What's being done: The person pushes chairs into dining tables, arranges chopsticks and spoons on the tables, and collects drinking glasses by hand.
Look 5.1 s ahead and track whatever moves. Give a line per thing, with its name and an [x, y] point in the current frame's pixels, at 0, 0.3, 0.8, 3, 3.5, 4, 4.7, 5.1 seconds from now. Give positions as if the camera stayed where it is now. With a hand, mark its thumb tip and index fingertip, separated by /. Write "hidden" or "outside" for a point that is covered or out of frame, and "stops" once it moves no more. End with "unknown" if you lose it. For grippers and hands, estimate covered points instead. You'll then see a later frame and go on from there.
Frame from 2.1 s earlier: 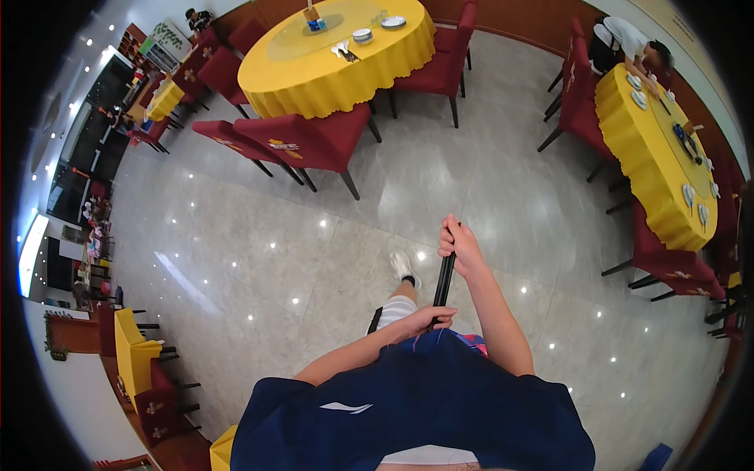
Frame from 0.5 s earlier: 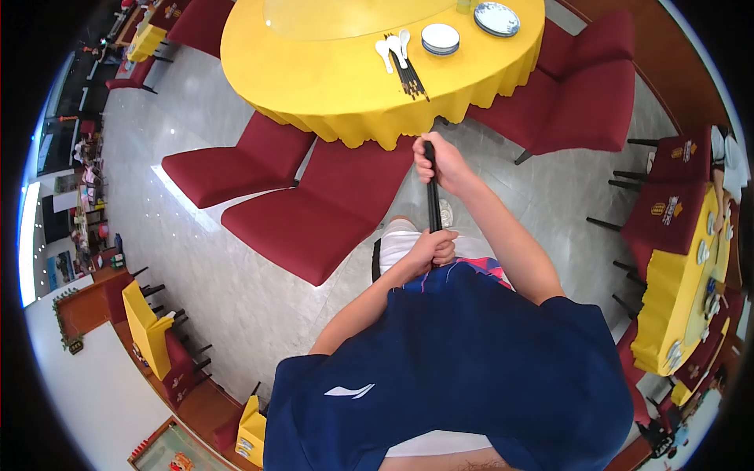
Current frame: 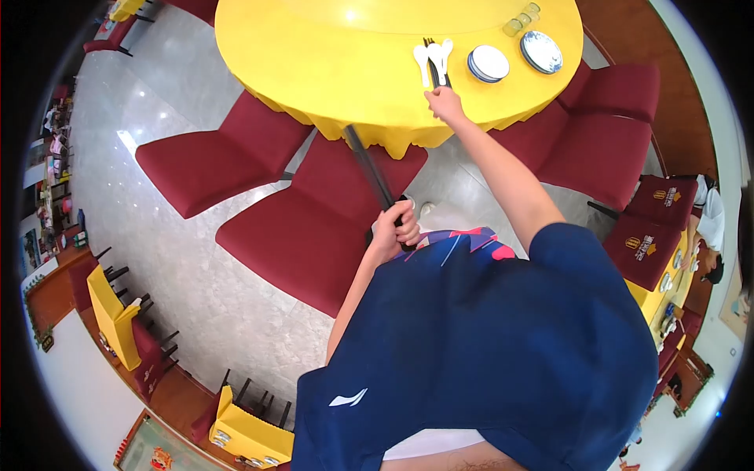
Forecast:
bundle of black chopsticks: [377, 183] [326, 208] [338, 159] hidden [379, 96] [417, 78] [438, 71] [441, 81]
bunch of white ceramic spoons: [434, 58] [434, 58] [438, 52] [447, 49] [452, 51] stops
left hand: [407, 201]/[399, 221] [353, 207]/[353, 226] [366, 156]/[367, 175] unknown
right hand: [425, 93]/[430, 100] [418, 79]/[430, 80] [433, 70]/[441, 75] [441, 63]/[448, 64] [447, 56]/[455, 60] [449, 52]/[449, 60] [458, 78]/[459, 76] [509, 135]/[507, 136]

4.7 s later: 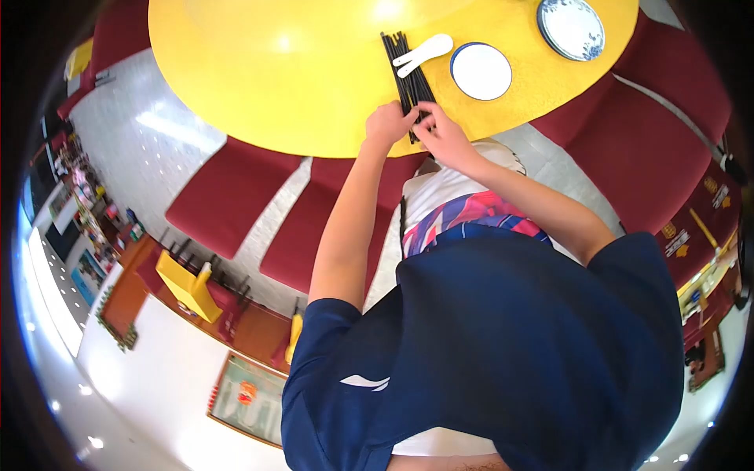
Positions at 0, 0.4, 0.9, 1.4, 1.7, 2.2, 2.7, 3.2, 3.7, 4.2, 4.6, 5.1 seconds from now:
bundle of black chopsticks: [404, 89] [409, 105] [415, 125] [415, 125] [415, 125] hidden hidden hidden hidden hidden hidden hidden
left hand: [415, 115]/[397, 118] [398, 177]/[405, 183] [441, 300]/[444, 299] [458, 312]/[463, 309] [469, 337]/[476, 335] [445, 343]/[453, 341] [428, 341]/[432, 338] [395, 351]/[396, 346] [342, 366]/[343, 362] [332, 371]/[334, 370] [335, 371]/[337, 370] [332, 378]/[333, 375]
right hand: [419, 125]/[427, 107] [488, 195]/[489, 188] [462, 271]/[468, 265] [444, 281]/[449, 272] [427, 310]/[440, 305] [394, 300]/[403, 292] [355, 342]/[355, 338] [356, 379]/[356, 374] [329, 381]/[329, 376] [342, 386]/[340, 381] [331, 385]/[330, 381] [332, 384]/[331, 381]

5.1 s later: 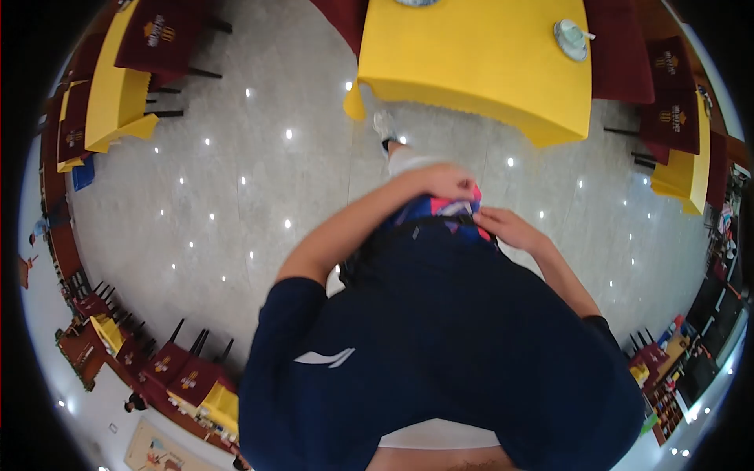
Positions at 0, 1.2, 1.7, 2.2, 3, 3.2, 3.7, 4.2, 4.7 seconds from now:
left hand: [471, 201]/[466, 194] [254, 39]/[257, 42] outside/[262, 0] outside unknown
right hand: [475, 218]/[477, 230] [230, 68]/[232, 82] [236, 4]/[251, 12] outside outside unknown

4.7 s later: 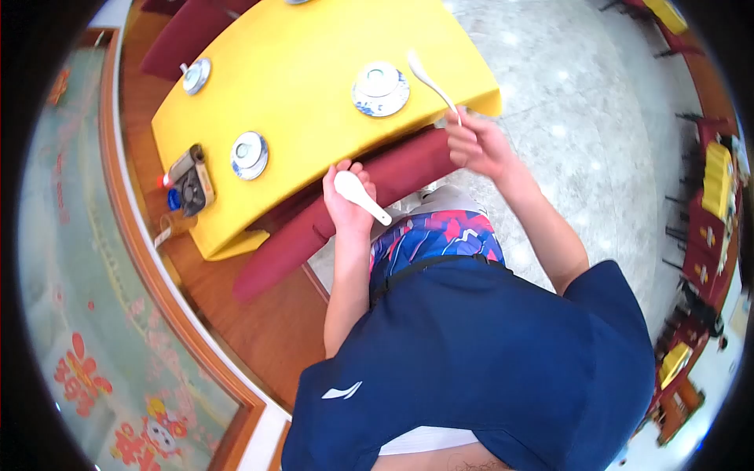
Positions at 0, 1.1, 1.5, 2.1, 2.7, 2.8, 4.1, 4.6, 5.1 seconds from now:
white ceramic spoon: [360, 197] [510, 199] [580, 189] [598, 91] [559, 16] [558, 5] outside outside outside
white ceramic spoon: [434, 85] [521, 213] [590, 200] [603, 89] [566, 10] outside outside outside outside
left hand: [331, 169]/[344, 165] [530, 175]/[534, 183] [602, 168]/[605, 178] [597, 64]/[602, 72] outside outside outside outside outside
right hand: [458, 110]/[454, 118] [524, 254]/[518, 257] [594, 231]/[580, 229] [612, 113]/[605, 119] [590, 25]/[590, 33] [591, 12]/[593, 19] outside outside outside

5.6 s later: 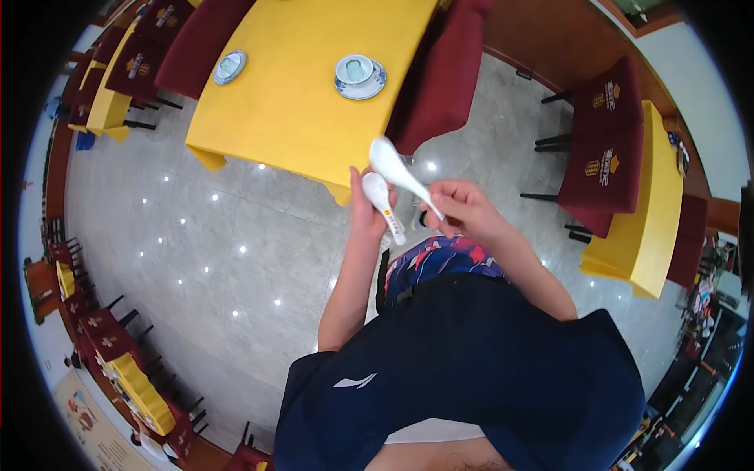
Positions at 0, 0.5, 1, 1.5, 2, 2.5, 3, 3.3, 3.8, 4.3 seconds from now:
white ceramic spoon: [383, 205] [493, 157] hidden hidden hidden hidden hidden hidden hidden hidden
white ceramic spoon: [383, 205] [493, 157] hidden hidden hidden hidden hidden hidden hidden hidden
white ceramic spoon: [402, 175] [500, 147] [538, 107] [525, 20] [471, 6] outside outside [524, 7] [556, 103] hidden
white ceramic spoon: outside outside outside outside outside outside outside outside [560, 99] [543, 220]
left hand: [348, 170]/[372, 169] [466, 122]/[483, 126] [517, 81]/[528, 93] [506, 3]/[515, 9] outside outside outside [505, 3]/outside [552, 134]/[541, 118] [537, 255]/[533, 246]
right hand: [444, 190]/[437, 203] [522, 166]/[521, 171] [554, 127]/[551, 126] [535, 33]/[529, 37] outside outside outside outside [572, 74]/[575, 76] [550, 195]/[540, 197]

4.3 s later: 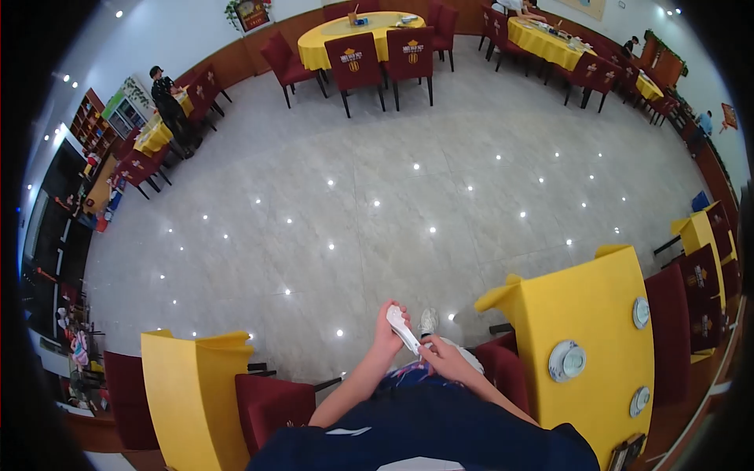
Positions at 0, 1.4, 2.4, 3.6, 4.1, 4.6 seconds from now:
white ceramic spoon: [403, 330] [452, 104] [467, 47] [429, 17] [405, 20] [397, 21]
left hand: [389, 298]/[396, 304] [448, 91]/[449, 95] [464, 43]/[464, 46] [430, 15]/[432, 16] [406, 19]/[408, 20] [400, 20]/[399, 21]
right hand: [422, 350]/[421, 346] [454, 101]/[460, 107] [469, 43]/[471, 46] [442, 15]/[442, 17] [451, 25]/[452, 27] [453, 25]/[455, 27]

